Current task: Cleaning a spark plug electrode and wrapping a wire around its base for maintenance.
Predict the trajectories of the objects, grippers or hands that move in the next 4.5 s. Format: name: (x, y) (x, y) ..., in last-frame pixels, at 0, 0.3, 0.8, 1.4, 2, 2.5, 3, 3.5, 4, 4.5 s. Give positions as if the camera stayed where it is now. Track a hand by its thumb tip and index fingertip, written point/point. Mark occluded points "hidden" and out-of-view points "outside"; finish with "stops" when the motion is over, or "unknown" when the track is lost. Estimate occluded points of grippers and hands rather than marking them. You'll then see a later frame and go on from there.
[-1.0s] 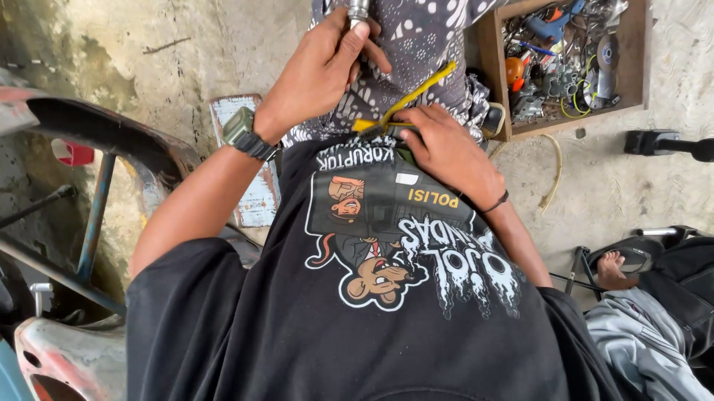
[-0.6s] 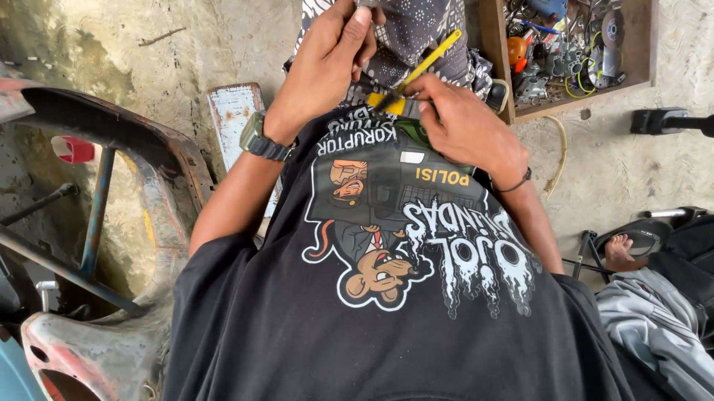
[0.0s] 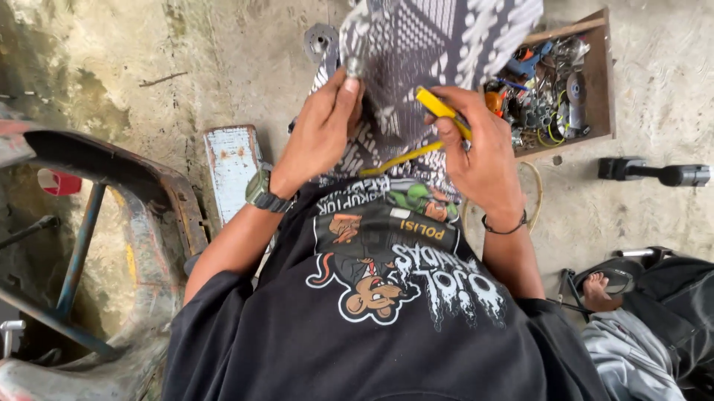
metal spark plug: (356, 58) (391, 45) (400, 22) (401, 28) stops
yellow utility knife: (445, 114) (450, 74) (448, 65) (448, 63) (442, 53) (437, 62) (435, 67) (431, 70) (438, 67) (442, 56)
left hand: (356, 80)/(358, 108) (385, 57)/(393, 63) (399, 33)/(392, 67) (401, 36)/(393, 63) (404, 37)/(394, 60) (404, 39)/(393, 58) (405, 41)/(394, 60) stops
right hand: (433, 123)/(426, 97) (441, 76)/(445, 57) (439, 69)/(446, 42) (441, 69)/(450, 40) (435, 60)/(446, 44) (426, 63)/(432, 31) (426, 64)/(428, 33) (424, 66)/(425, 35) (432, 65)/(433, 32) (432, 52)/(430, 33)

